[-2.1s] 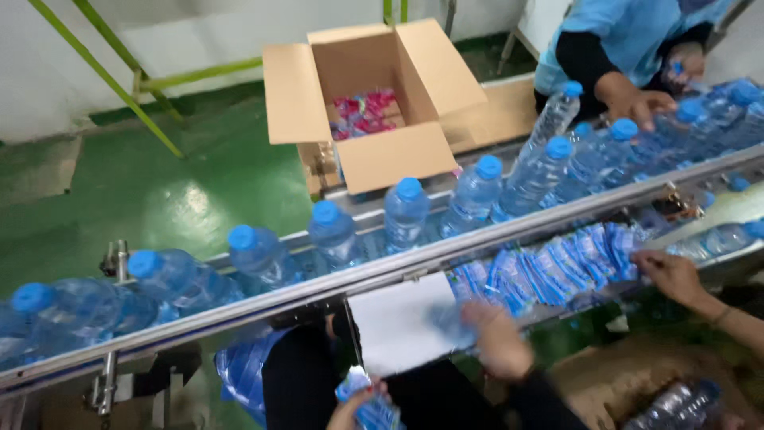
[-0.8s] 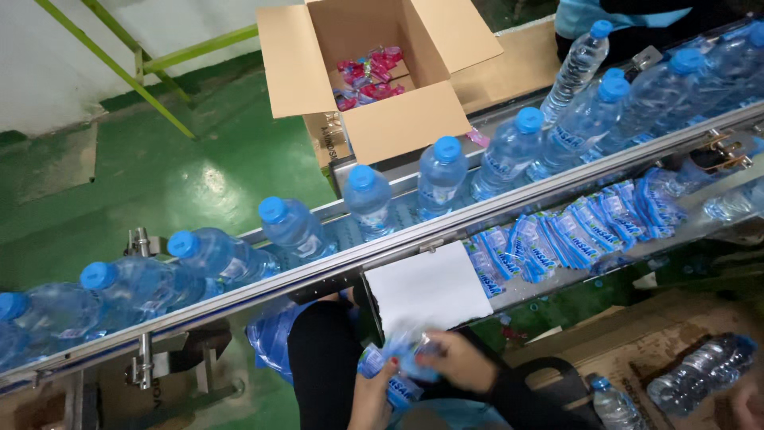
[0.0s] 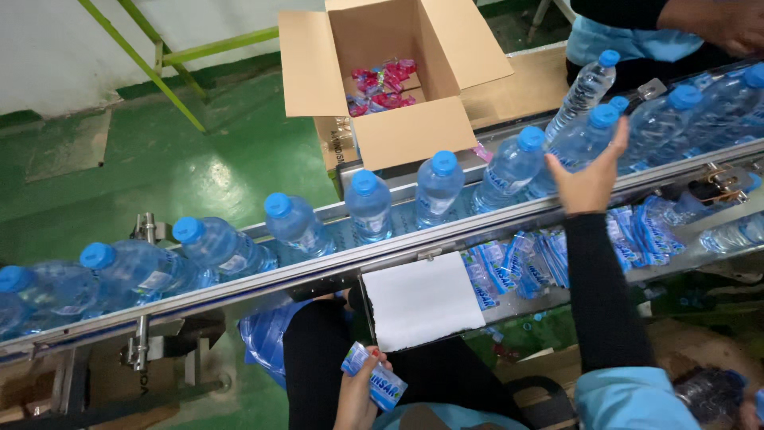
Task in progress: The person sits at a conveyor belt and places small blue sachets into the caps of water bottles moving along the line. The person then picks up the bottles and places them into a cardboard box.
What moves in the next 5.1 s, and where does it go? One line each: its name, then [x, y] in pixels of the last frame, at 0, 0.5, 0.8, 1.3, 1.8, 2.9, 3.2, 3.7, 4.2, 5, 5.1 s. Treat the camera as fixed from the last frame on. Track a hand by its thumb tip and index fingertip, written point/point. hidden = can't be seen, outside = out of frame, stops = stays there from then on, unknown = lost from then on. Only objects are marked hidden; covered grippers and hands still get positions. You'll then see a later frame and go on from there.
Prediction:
stack of blue label sleeves: [375, 376] [373, 373] [367, 378] [363, 376] [363, 380] [350, 388] [336, 396] [334, 395] [371, 371] [369, 380] [371, 382]
blue label sleeve: [575, 153] [466, 190] hidden hidden hidden hidden hidden hidden hidden hidden hidden
blue label sleeve: hidden hidden [421, 312] [554, 143] [528, 189] [424, 281] [380, 166] [316, 237] hidden hidden hidden
blue label sleeve: hidden hidden hidden hidden hidden hidden hidden hidden [387, 368] [467, 194] [467, 194]
left hand: [376, 352]/[376, 348] [381, 357]/[383, 352] [365, 353]/[366, 348] [357, 353]/[362, 349] [358, 361]/[364, 353] [350, 372]/[355, 355] [335, 376]/[346, 363] [325, 370]/[342, 373] [367, 354]/[370, 349] [366, 359]/[373, 350] [369, 360]/[374, 355]
right hand: [550, 154]/[630, 118] [392, 370]/[404, 360] [446, 308]/[440, 301] [529, 150]/[572, 132] [515, 203]/[529, 176] [430, 283]/[429, 279] [387, 196]/[399, 200] [320, 263]/[357, 211] [399, 350]/[399, 352] [474, 205]/[539, 175] [462, 250]/[502, 229]

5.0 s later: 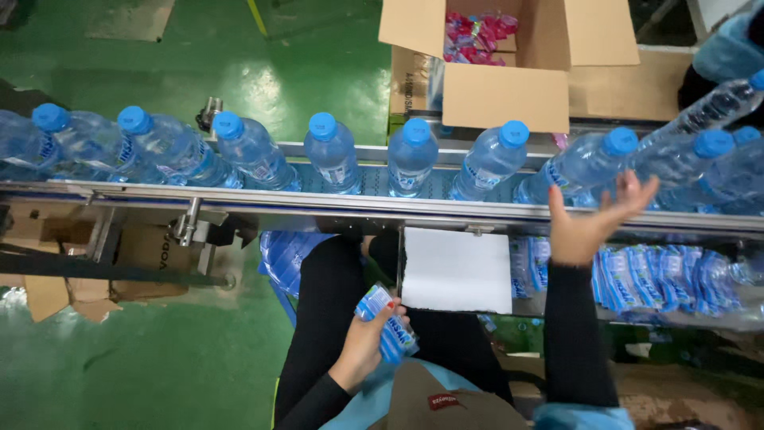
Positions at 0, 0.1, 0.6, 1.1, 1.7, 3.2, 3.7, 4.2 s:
blue label sleeve: hidden hidden [489, 254] [540, 168] [468, 179] hidden hidden hidden
blue label sleeve: hidden hidden hidden hidden hidden [422, 316] [604, 153] [526, 179]
left hand: [390, 304]/[397, 298] [391, 306]/[397, 303] [396, 311]/[403, 300] [395, 312]/[404, 302] [400, 313]/[403, 307] [398, 318]/[400, 306] [390, 310]/[393, 309] [394, 315]/[399, 311]
right hand: [554, 190]/[647, 180] [523, 232]/[580, 224] [520, 277]/[513, 263] [523, 172]/[588, 148] [412, 326]/[413, 325] [447, 300]/[441, 304] [600, 155]/[644, 158] [474, 275]/[465, 267]

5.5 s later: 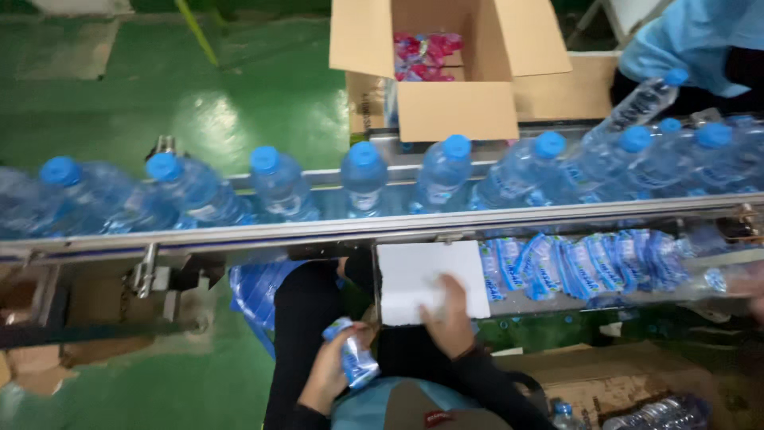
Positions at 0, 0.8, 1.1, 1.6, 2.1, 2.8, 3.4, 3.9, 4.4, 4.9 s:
stack of blue label sleeves: [352, 352] [331, 354] [330, 356] [333, 355] [337, 348] [341, 347] [365, 348] [361, 350] [363, 352] [351, 345]
blue label sleeve: hidden hidden hidden hidden hidden hidden [399, 308] [590, 129] [468, 175] [348, 203]
left hand: [354, 333]/[360, 327] [336, 331]/[345, 329] [335, 331]/[344, 329] [338, 346]/[352, 331] [344, 340]/[344, 337] [350, 330]/[346, 327] [363, 327]/[364, 321] [360, 330]/[366, 322] [359, 331]/[367, 322] [356, 325]/[358, 322]
right hand: [430, 303]/[446, 281] [418, 310]/[417, 304] [417, 310]/[416, 304] [417, 311]/[416, 305] [417, 311]/[416, 306] [377, 331]/[382, 320] [428, 310]/[421, 310] [598, 140]/[605, 152] [452, 183]/[501, 144] [368, 337]/[375, 316]

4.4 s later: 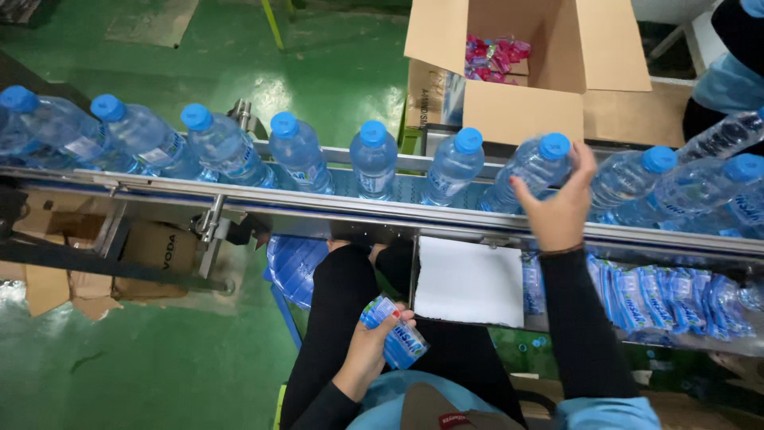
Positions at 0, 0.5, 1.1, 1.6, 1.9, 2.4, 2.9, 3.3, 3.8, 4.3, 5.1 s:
stack of blue label sleeves: [395, 333] [383, 325] [396, 326] [390, 327] [393, 328] [414, 321] [411, 319] [410, 305] [418, 310] [404, 303] [412, 307]
blue label sleeve: [529, 174] [402, 187] hidden hidden hidden hidden hidden hidden hidden hidden hidden
blue label sleeve: hidden hidden [513, 162] [447, 179] [417, 186] hidden hidden hidden hidden hidden hidden
blue label sleeve: hidden hidden hidden hidden hidden [483, 282] [565, 179] [500, 192] hidden hidden hidden
blue label sleeve: hidden hidden hidden hidden hidden hidden hidden hidden [616, 174] [475, 184] hidden
left hand: [395, 312]/[401, 306] [391, 307]/[392, 305] [395, 307]/[398, 301] [392, 308]/[398, 297] [400, 308]/[399, 305] [414, 302]/[418, 292] [412, 297]/[421, 291] [421, 290]/[418, 291] [420, 290]/[423, 277] [411, 287]/[413, 284] [406, 284]/[415, 277]
right hand: [514, 179]/[574, 145] [403, 320]/[412, 301] [508, 164]/[534, 169] [431, 188]/[487, 142] [410, 303]/[422, 281] [517, 295]/[506, 289] [543, 181]/[604, 161] [445, 292]/[451, 283] [598, 186]/[601, 207] [472, 237]/[503, 220] [487, 170]/[520, 159]

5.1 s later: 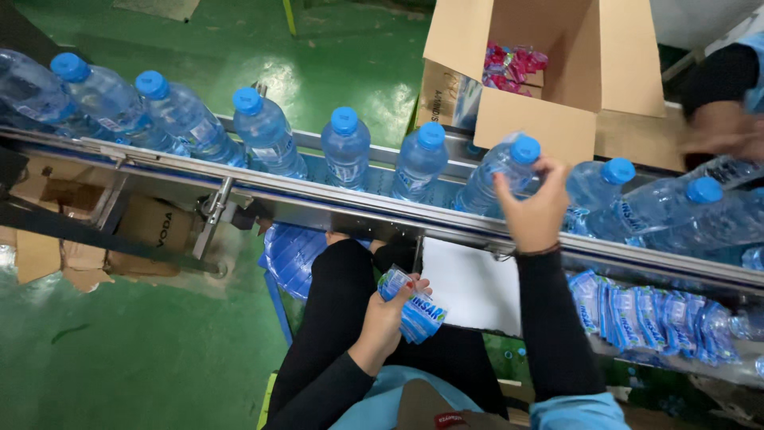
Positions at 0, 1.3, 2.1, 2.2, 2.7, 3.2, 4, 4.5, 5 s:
stack of blue label sleeves: [412, 306] hidden [344, 297] [375, 312] [402, 312] [385, 320] [397, 317] [393, 320] [383, 312]
blue label sleeve: hidden hidden hidden hidden hidden [574, 180] [470, 181] hidden hidden
blue label sleeve: hidden hidden hidden hidden hidden hidden hidden [452, 302] [637, 183]
left hand: [409, 283]/[417, 276] [239, 141]/[174, 128] [342, 278]/[338, 259] [378, 293]/[375, 275] [406, 291]/[402, 278] [388, 299]/[391, 296] [410, 305]/[405, 302] [400, 301]/[398, 293] [389, 297]/[389, 290]
right hand: [502, 176]/[536, 168] [604, 186]/[664, 182] [450, 317]/[459, 288] [430, 331]/[436, 298] [436, 312]/[436, 315] [574, 183]/[607, 185] [422, 318]/[426, 318] [475, 300]/[468, 302] [641, 192]/[660, 195]

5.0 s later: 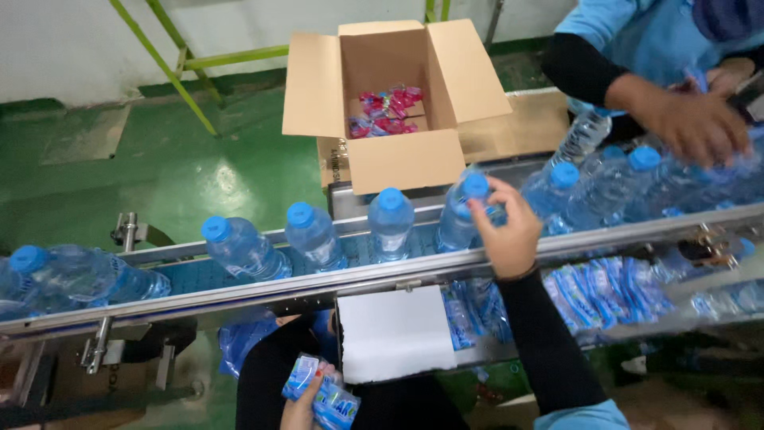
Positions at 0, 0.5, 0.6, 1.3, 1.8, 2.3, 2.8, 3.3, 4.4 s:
stack of blue label sleeves: [321, 393] [319, 405] [321, 411] [335, 420] [295, 409] [238, 259] [205, 323] [344, 382] [317, 387]
blue label sleeve: [468, 197] [408, 233] [404, 244] hidden hidden hidden hidden hidden hidden
blue label sleeve: hidden hidden hidden [354, 406] [445, 205] [402, 226] [349, 248] hidden hidden
left hand: [322, 375]/[324, 366] [305, 385]/[309, 381] [310, 387]/[312, 382] [337, 403]/[339, 396] [316, 407]/[307, 372] [268, 274]/[228, 217] [219, 317]/[191, 281] [348, 360]/[348, 358] [310, 364]/[319, 346]
right hand: [475, 203]/[491, 201] [395, 244]/[436, 188] [391, 254]/[437, 197] [363, 397]/[364, 398] [449, 206]/[464, 214] [383, 231]/[428, 185] [347, 276]/[381, 235] [359, 387]/[361, 388] [338, 249]/[374, 203]

